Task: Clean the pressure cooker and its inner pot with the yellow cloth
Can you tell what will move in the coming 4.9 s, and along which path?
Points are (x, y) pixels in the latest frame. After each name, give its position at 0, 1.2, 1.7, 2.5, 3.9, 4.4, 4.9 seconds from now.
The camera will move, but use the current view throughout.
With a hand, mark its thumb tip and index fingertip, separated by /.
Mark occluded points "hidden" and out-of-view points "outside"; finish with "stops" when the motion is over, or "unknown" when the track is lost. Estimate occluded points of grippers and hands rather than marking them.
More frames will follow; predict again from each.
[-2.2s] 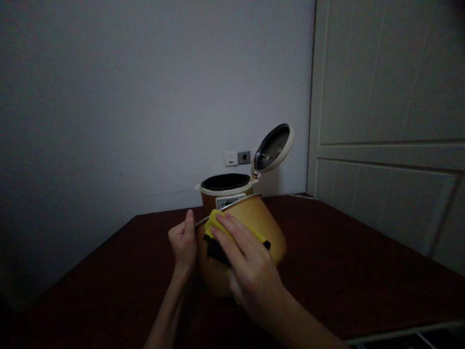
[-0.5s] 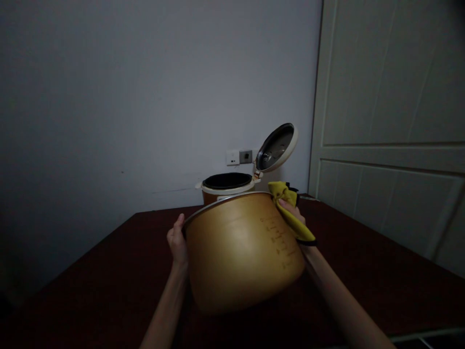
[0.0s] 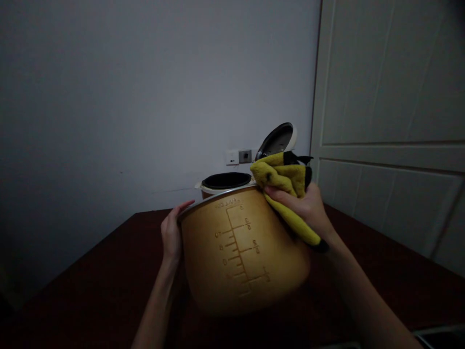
golden inner pot: (242, 252) (239, 248) (250, 239) (238, 252) (245, 247) (243, 258) (261, 236)
yellow cloth with black trim: (285, 186) (278, 217) (231, 224) (282, 226) (294, 207) (272, 207) (222, 248)
right hand: (267, 189)/(267, 180) (274, 214)/(270, 200) (235, 248)/(215, 230) (273, 214)/(272, 207) (282, 192)/(277, 195) (260, 202)/(259, 193) (222, 268)/(196, 250)

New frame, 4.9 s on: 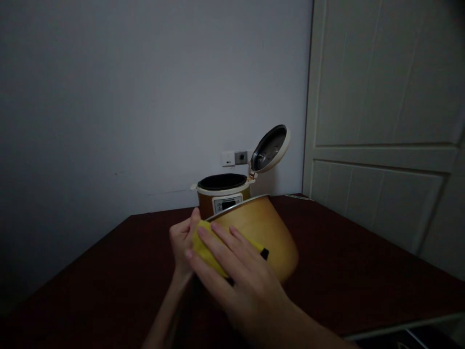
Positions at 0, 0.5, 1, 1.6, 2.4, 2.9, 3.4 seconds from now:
golden inner pot: (254, 236) (234, 254) (249, 243) (232, 257) (230, 247) (238, 263) (253, 239)
yellow cloth with black trim: (214, 247) (277, 213) (224, 251) (277, 224) (288, 217) (296, 212) (225, 226)
left hand: (201, 212)/(194, 237) (175, 216)/(172, 244) (194, 218)/(188, 246) (182, 222)/(179, 251) (171, 230)/(173, 236) (171, 212)/(188, 216) (191, 218)/(186, 248)
right hand: (215, 266)/(189, 249) (269, 205)/(265, 192) (199, 285)/(185, 266) (272, 219)/(266, 204) unknown

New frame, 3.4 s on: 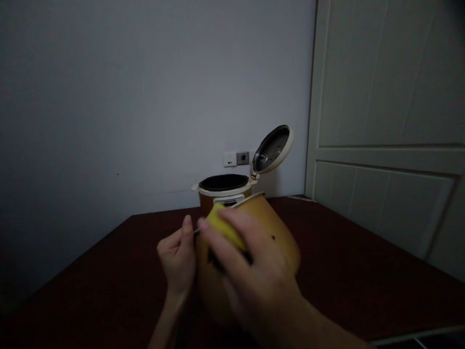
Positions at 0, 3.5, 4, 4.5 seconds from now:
golden inner pot: (256, 242) (228, 231) (211, 219) (221, 202)
yellow cloth with black trim: (227, 231) (302, 258) (208, 279) (187, 259)
left hand: (192, 220)/(187, 251) (170, 255)/(179, 242) (149, 247)/(177, 247) (179, 254)/(185, 267)
right hand: (226, 246)/(205, 220) (286, 266)/(301, 257) (198, 348)/(170, 329) (166, 265)/(161, 260)

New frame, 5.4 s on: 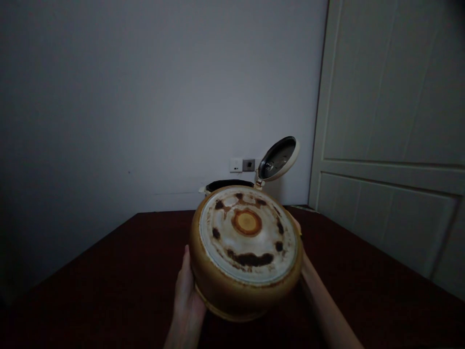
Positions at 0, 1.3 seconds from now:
golden inner pot: (246, 252) (232, 211)
left hand: (196, 248)/(204, 241) (195, 242)/(201, 251)

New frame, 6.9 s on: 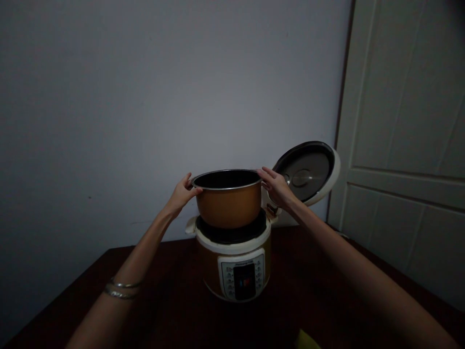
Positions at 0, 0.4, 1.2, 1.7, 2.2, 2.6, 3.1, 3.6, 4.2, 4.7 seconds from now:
golden inner pot: (229, 199) (228, 202) (230, 211) (232, 216) (232, 219) stops
white pressure cooker lid: (307, 174) (307, 174) (307, 174) (307, 174) (307, 174) (307, 174) (307, 174) (299, 176) (298, 175) (278, 170)
left hand: (203, 186)/(192, 172) (204, 191)/(192, 174) (207, 206)/(195, 183) (208, 220)/(198, 195) (208, 229)/(200, 200) (208, 233)/(200, 201) (179, 206)/(174, 196) (175, 238)/(175, 240) (174, 242)/(176, 243) (175, 243)/(176, 244)
right hand: (257, 173)/(260, 167) (258, 189)/(261, 167) (260, 200)/(263, 178) (260, 215)/(261, 188) (260, 224)/(258, 194) (261, 229)/(254, 199) (392, 182)/(375, 176) (315, 176)/(305, 177) (302, 172)/(296, 167) (287, 160)/(283, 167)

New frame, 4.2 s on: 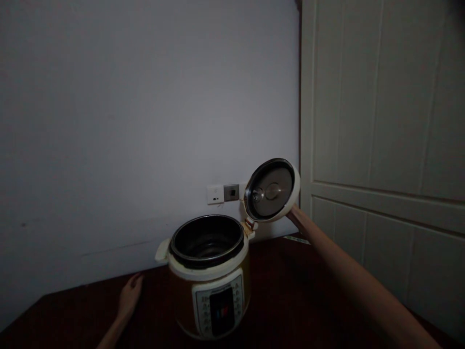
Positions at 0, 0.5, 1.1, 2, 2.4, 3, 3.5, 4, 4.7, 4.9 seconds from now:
white pressure cooker lid: (272, 190) (254, 186) (253, 188) (239, 195) (232, 198) (215, 217) (208, 234) (207, 239) stops
left hand: (142, 274)/(144, 274) (142, 276)/(144, 276) (140, 278)/(144, 276) (140, 278)/(143, 277) (139, 278)/(143, 277) (138, 279)/(142, 278) (134, 279)/(142, 276) (133, 280)/(142, 276) (127, 279)/(136, 274) (120, 250)/(128, 246)
right hand: (274, 188)/(269, 183) (261, 177)/(258, 183) (262, 176)/(263, 184) unknown

